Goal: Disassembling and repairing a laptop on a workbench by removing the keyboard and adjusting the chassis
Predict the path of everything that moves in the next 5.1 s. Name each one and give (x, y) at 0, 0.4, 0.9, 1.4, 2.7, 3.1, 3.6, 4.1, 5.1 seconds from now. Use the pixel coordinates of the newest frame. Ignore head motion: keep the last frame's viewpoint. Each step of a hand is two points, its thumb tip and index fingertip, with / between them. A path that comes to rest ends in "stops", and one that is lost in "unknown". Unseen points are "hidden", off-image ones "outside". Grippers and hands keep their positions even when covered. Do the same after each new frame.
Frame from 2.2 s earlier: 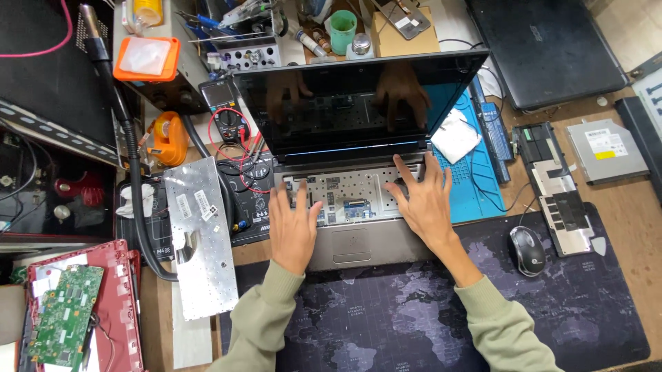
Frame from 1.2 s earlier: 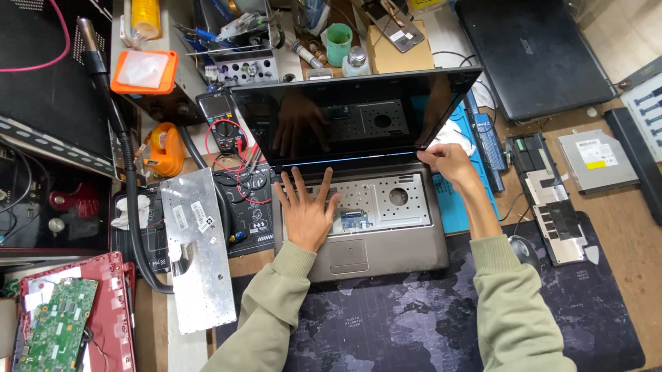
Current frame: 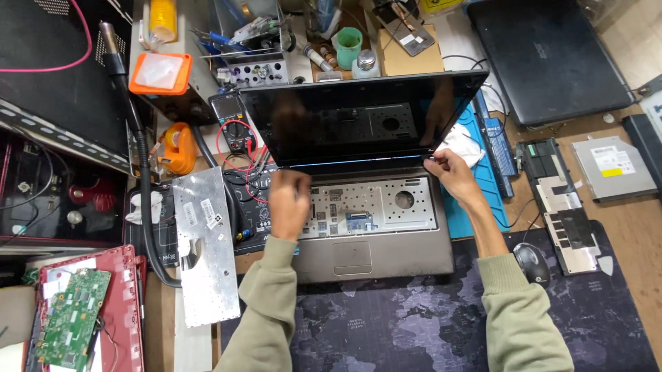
left hand: (304, 180)/(306, 178) (286, 172)/(279, 174) (286, 172)/(282, 172) (283, 190)/(278, 179) (291, 263)/(289, 256) (288, 264)/(285, 263) (285, 263)/(275, 258) (311, 275)/(313, 267) (310, 270)/(308, 261)
right hand: (425, 163)/(431, 159) (427, 162)/(431, 158) (426, 161)/(431, 157) (426, 161)/(430, 156) (428, 160)/(434, 157) (412, 186)/(418, 173) (332, 270)/(328, 265) (335, 271)/(330, 268) (340, 266)/(337, 260)

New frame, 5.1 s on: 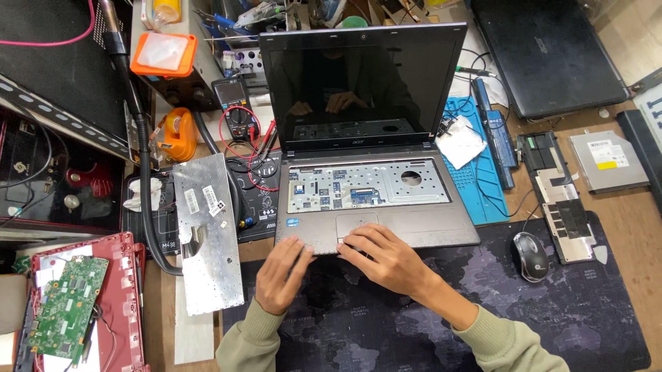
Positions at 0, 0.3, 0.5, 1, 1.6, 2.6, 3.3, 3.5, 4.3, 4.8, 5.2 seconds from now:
left hand: (313, 259)/(311, 249) (292, 253)/(294, 245) (284, 250)/(293, 243) (293, 239)/(290, 230) (319, 244)/(315, 230) (401, 230)/(400, 222) (400, 231)/(400, 222) (414, 234)/(415, 219) (457, 232)/(458, 221) (456, 230)/(455, 220) (450, 243)/(452, 235)
right hand: (343, 254)/(341, 247) (342, 253)/(342, 248) (341, 249)/(342, 245) (356, 239)/(355, 229) (411, 229)/(412, 223) (412, 225)/(415, 220) (422, 224)/(422, 221) (439, 226)/(439, 220) (470, 228)/(474, 214) (470, 224)/(473, 215) (463, 206)/(456, 197)

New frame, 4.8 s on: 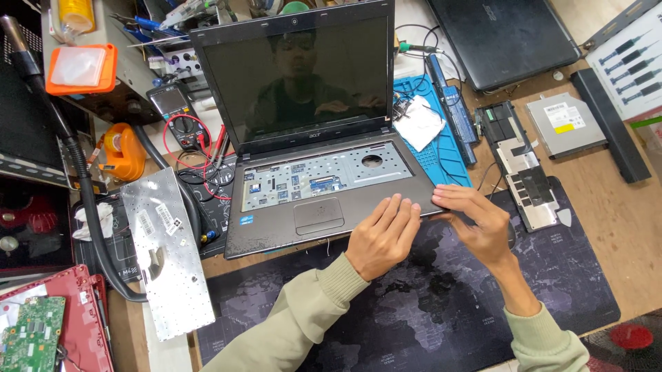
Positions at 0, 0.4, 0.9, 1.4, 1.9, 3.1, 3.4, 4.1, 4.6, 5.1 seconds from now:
left hand: (418, 217)/(417, 208) (414, 232)/(415, 223) (411, 238)/(413, 229) (402, 242)/(404, 235) (396, 246)/(387, 231) (297, 196)/(302, 168) (298, 192)/(292, 165) (285, 193)/(267, 169) stops
right hand: (431, 209)/(434, 200) (427, 189)/(420, 181) (424, 195)/(417, 191) (392, 190)/(387, 162) (356, 178)/(362, 149) (313, 192)/(320, 158) (311, 192)/(310, 162) (294, 196)/(300, 163) stops

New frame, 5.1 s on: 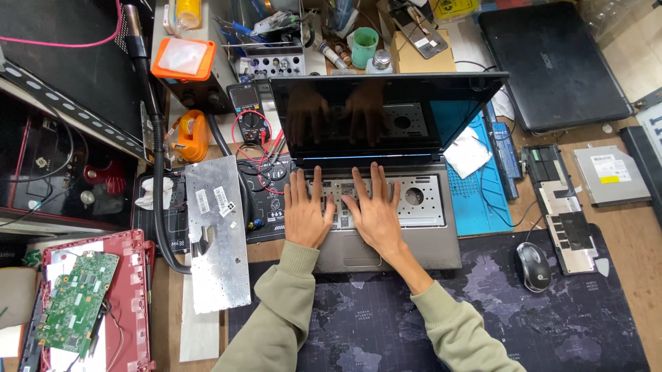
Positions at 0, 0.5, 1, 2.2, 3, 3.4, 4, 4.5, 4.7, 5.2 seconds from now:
silver-backed laptop keyboard: (217, 234) (217, 234) (217, 234) (215, 231) (279, 226) (374, 236) (385, 240) (383, 242) stops
left hand: (332, 196)/(318, 168) (333, 196)/(318, 170) (332, 201)/(321, 174) (251, 240)/(198, 224) (293, 273)/(265, 221) (364, 278)/(368, 218) (379, 278)/(381, 218) (377, 225)/(374, 226) (376, 216)/(375, 218) (375, 209)/(374, 211)
right hand: (342, 197)/(354, 169) (341, 198)/(354, 169) (341, 198)/(353, 169) (275, 225)/(258, 217) (313, 237)/(292, 238) (398, 257)/(380, 253) (406, 265)/(395, 257) (399, 260)/(393, 253) (394, 239)/(386, 233) (390, 216)/(381, 214)

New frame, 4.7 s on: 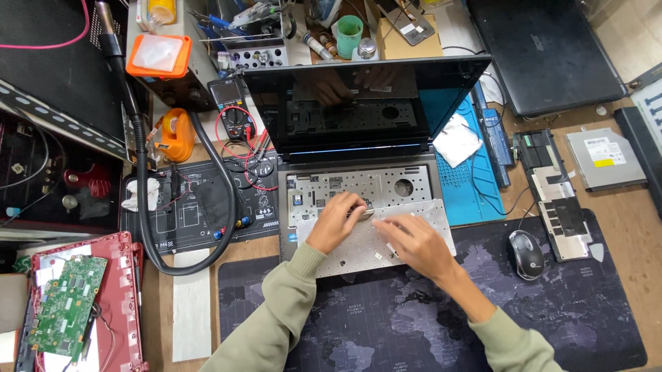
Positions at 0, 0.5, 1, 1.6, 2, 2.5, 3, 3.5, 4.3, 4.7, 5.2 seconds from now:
left hand: (366, 210)/(365, 211) (364, 202)/(364, 205) (357, 193)/(361, 192) (358, 205)/(359, 191) (358, 203)/(359, 191) (354, 203)/(360, 192) (342, 213)/(348, 211) stops
right hand: (383, 232)/(375, 227) (378, 209)/(369, 208) (374, 221)/(373, 218) (372, 219)/(371, 217) (372, 219)/(371, 217) (364, 212)/(363, 209) (368, 207)/(368, 207) stops

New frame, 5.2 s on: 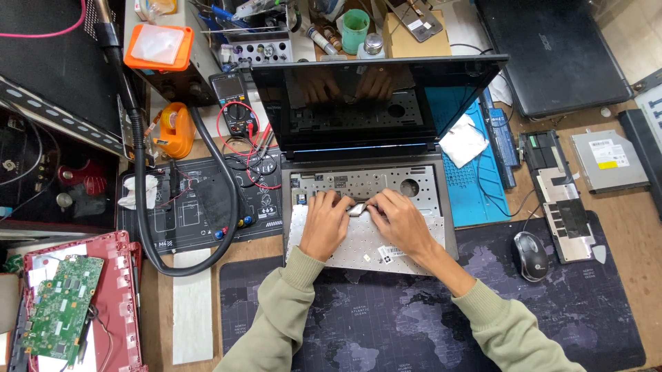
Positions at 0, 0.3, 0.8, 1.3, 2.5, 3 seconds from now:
left hand: (342, 212)/(353, 207) (342, 211)/(353, 208) (347, 213)/(357, 211) (352, 222)/(359, 211) (354, 229)/(359, 208) (358, 232)/(359, 205)
right hand: (370, 207)/(368, 207) (369, 207)/(370, 207) (370, 208)/(369, 209) (373, 213)/(368, 212) (368, 225)/(367, 213) (369, 225)/(367, 206)

